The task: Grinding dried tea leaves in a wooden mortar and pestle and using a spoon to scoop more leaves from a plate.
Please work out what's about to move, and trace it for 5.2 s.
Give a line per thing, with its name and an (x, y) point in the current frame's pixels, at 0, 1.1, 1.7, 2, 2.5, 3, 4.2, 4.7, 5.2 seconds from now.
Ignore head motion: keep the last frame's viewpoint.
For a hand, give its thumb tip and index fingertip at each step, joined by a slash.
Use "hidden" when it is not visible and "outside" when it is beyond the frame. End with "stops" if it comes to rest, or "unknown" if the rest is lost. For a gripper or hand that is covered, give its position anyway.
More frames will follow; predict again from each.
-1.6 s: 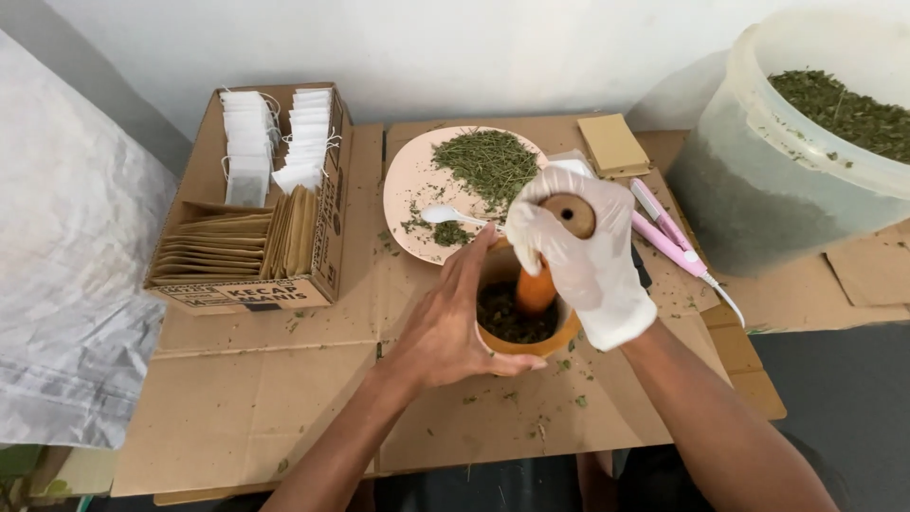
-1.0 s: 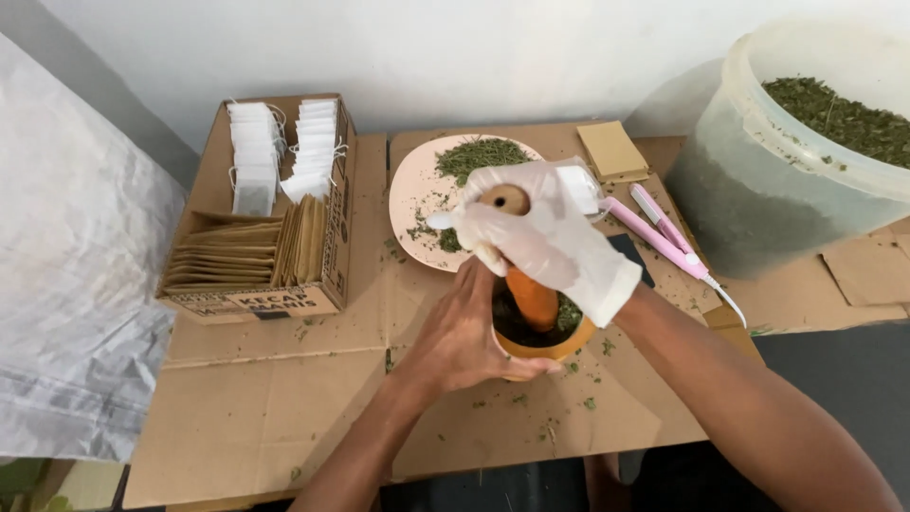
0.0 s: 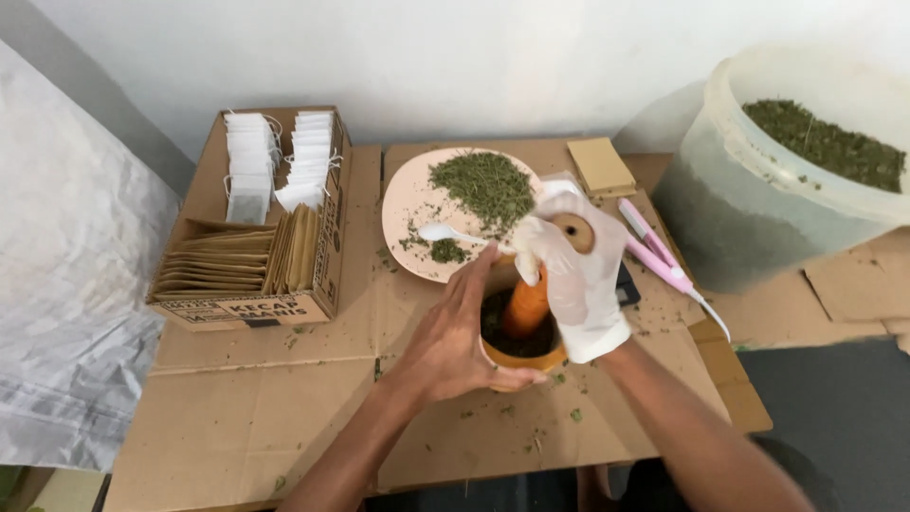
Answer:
right hand: (518, 218)/(527, 234) (525, 215)/(530, 229) (495, 253)/(510, 266) (545, 195)/(542, 206) (501, 240)/(513, 241) (560, 195)/(553, 210) (539, 195)/(540, 198) (514, 233)/(522, 246) (538, 183)/(534, 205)

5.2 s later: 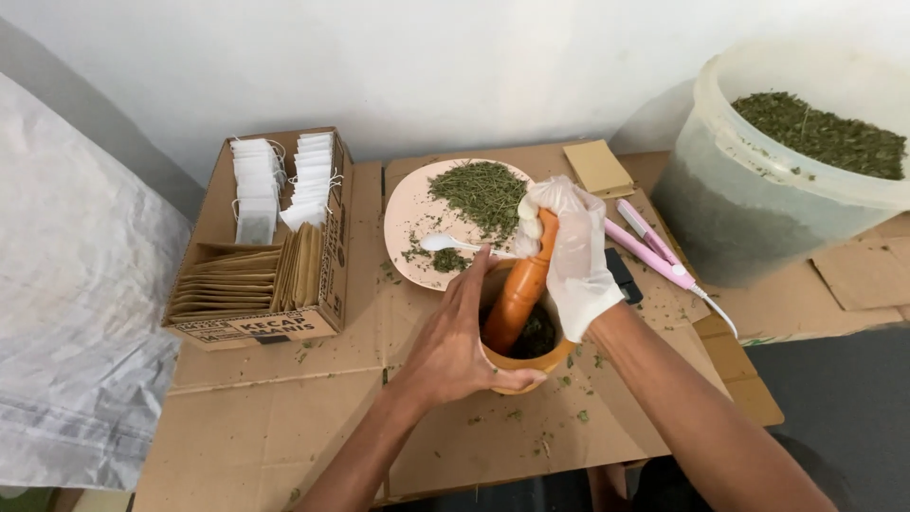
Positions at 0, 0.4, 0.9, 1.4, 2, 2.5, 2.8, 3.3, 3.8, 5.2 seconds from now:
wooden pestle: (529, 277) (538, 266) (537, 286) (527, 289) (528, 289) (525, 270) (552, 287) (563, 271) (537, 278) (546, 301)
left hand: (541, 387)/(485, 245) (544, 388)/(487, 247) (543, 389)/(487, 249) (543, 392)/(488, 246) (544, 390)/(488, 248) (542, 392)/(485, 249) (548, 391)/(492, 249) (543, 380)/(522, 242) (554, 373)/(488, 246) (542, 386)/(481, 242)
right hand: (527, 190)/(525, 211) (515, 199)/(513, 217) (491, 241)/(501, 234) (506, 240)/(512, 251) (525, 230)/(523, 256) (523, 196)/(515, 219) (529, 223)/(530, 224) (534, 197)/(531, 198) (504, 229)/(507, 249) (511, 258)/(517, 268)

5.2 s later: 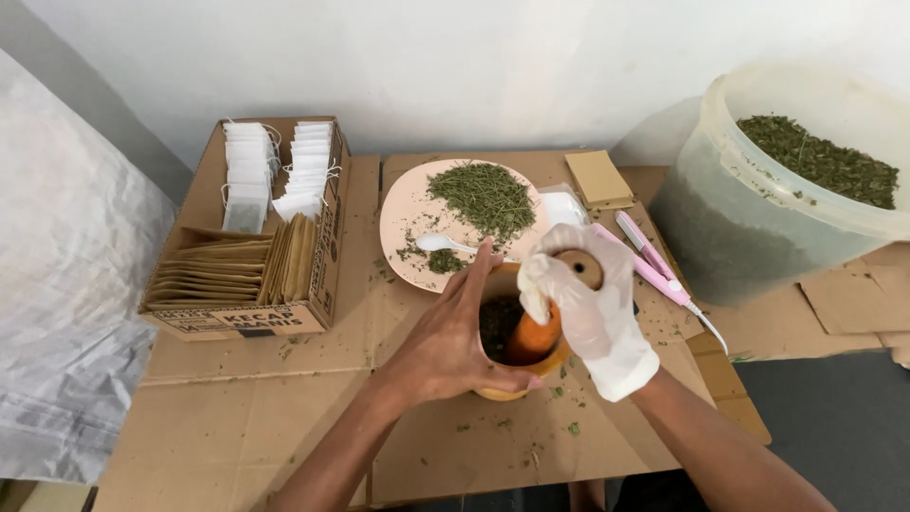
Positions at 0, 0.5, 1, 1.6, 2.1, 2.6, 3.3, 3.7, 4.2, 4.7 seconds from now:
wooden pestle: (550, 310) (552, 307) (545, 274) (555, 281) stops
left hand: (539, 397)/(484, 244) (531, 397)/(481, 247) (538, 398)/(489, 240) (543, 395)/(473, 234) (541, 399)/(468, 228) (541, 403)/(467, 231) (540, 402)/(466, 231) (539, 403)/(469, 231) (539, 407)/(470, 231) (536, 401)/(482, 239)
right hand: (516, 263)/(522, 274) (582, 241)/(572, 266) (566, 214)/(561, 228) (507, 296)/(511, 301) (480, 276)/(498, 265) (481, 267)/(499, 257) (494, 268)/(513, 261) (500, 280)/(525, 266) (513, 280)/(536, 273) (514, 279)/(532, 273)

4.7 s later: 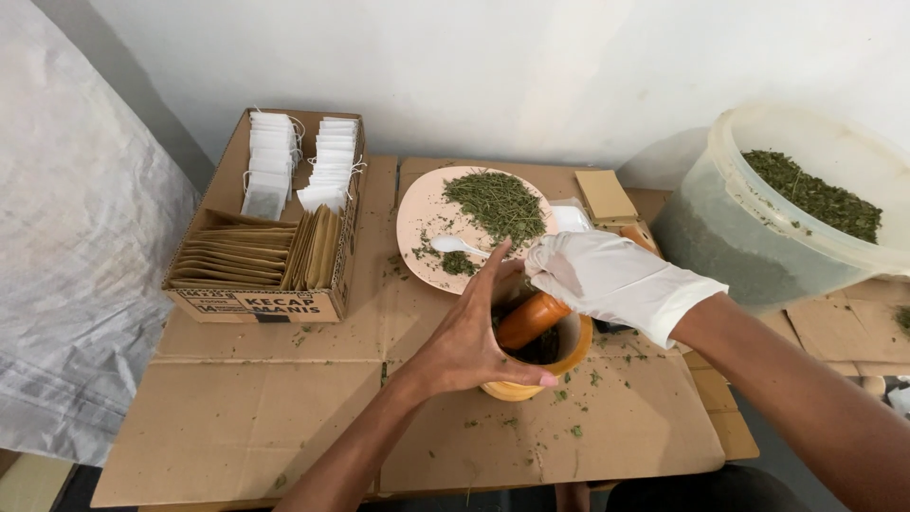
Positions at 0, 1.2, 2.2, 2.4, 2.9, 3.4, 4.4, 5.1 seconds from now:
wooden pestle: (564, 293) (564, 293) (561, 291) (535, 284) (555, 289) (577, 281) (552, 271) (560, 289)
right hand: (531, 283)/(547, 279) (561, 221)/(543, 225) (529, 268)/(540, 273) (509, 260)/(518, 260) (530, 254)/(539, 263) (548, 238)/(568, 239) (548, 232)/(563, 239) (543, 250)/(565, 250)

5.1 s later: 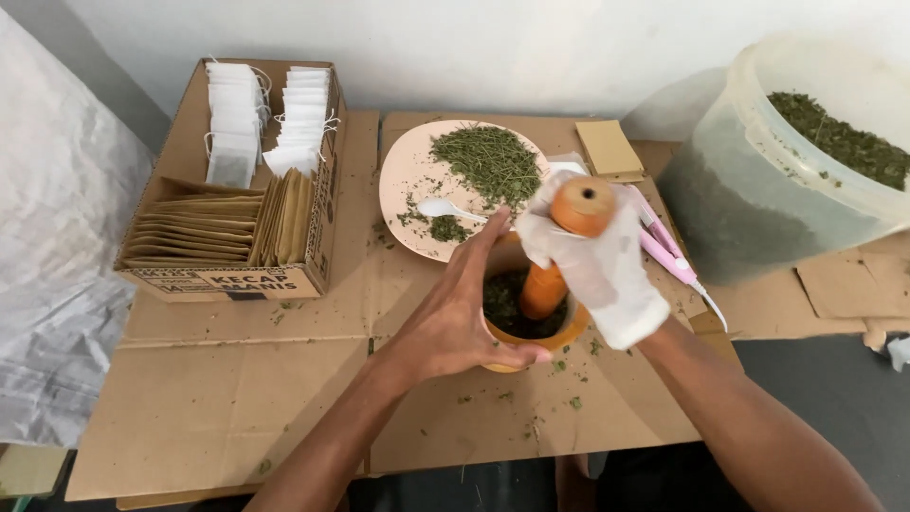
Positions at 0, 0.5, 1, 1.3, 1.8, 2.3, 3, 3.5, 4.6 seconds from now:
wooden pestle: (559, 256) (568, 254) (559, 264) (553, 254) (538, 245) (570, 249) (554, 248) (562, 261) (572, 274)
right hand: (540, 214)/(565, 212) (559, 207)/(581, 199) (545, 246)/(559, 233) (525, 226)/(540, 207) (514, 199)/(533, 179) (561, 191)/(574, 186) (509, 201)/(523, 197) (530, 196)/(550, 194) (531, 231)/(547, 231)

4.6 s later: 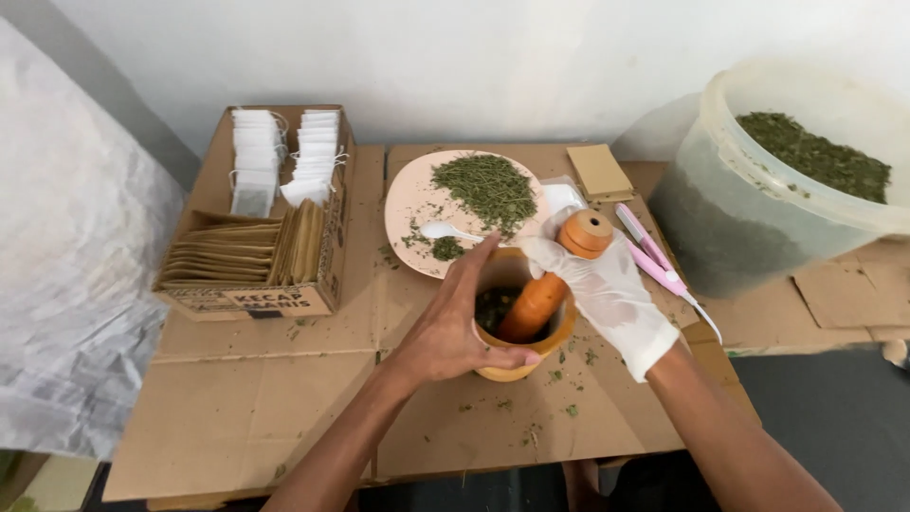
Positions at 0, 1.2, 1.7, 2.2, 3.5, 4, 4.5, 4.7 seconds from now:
wooden mortar: (518, 313) (512, 313) (514, 314) (520, 314) (330, 344) (253, 353) (262, 353) (262, 353)
wooden pestle: (552, 280) (357, 215) (375, 242) (367, 234) (371, 243) stops
left hand: (538, 372)/(495, 233) (385, 245)/(341, 224) (400, 258)/(355, 231) (377, 300)/(376, 268) (359, 404)/(276, 349) (318, 376)/(214, 370) (434, 345)/(438, 322) (438, 321)/(442, 299)
right hand: (520, 246)/(535, 246) (549, 310)/(531, 279) (553, 311)/(536, 281) (573, 281)/(562, 264) (349, 398)/(357, 339) (338, 379)/(342, 322) (468, 346)/(466, 300) (511, 320)/(511, 294)

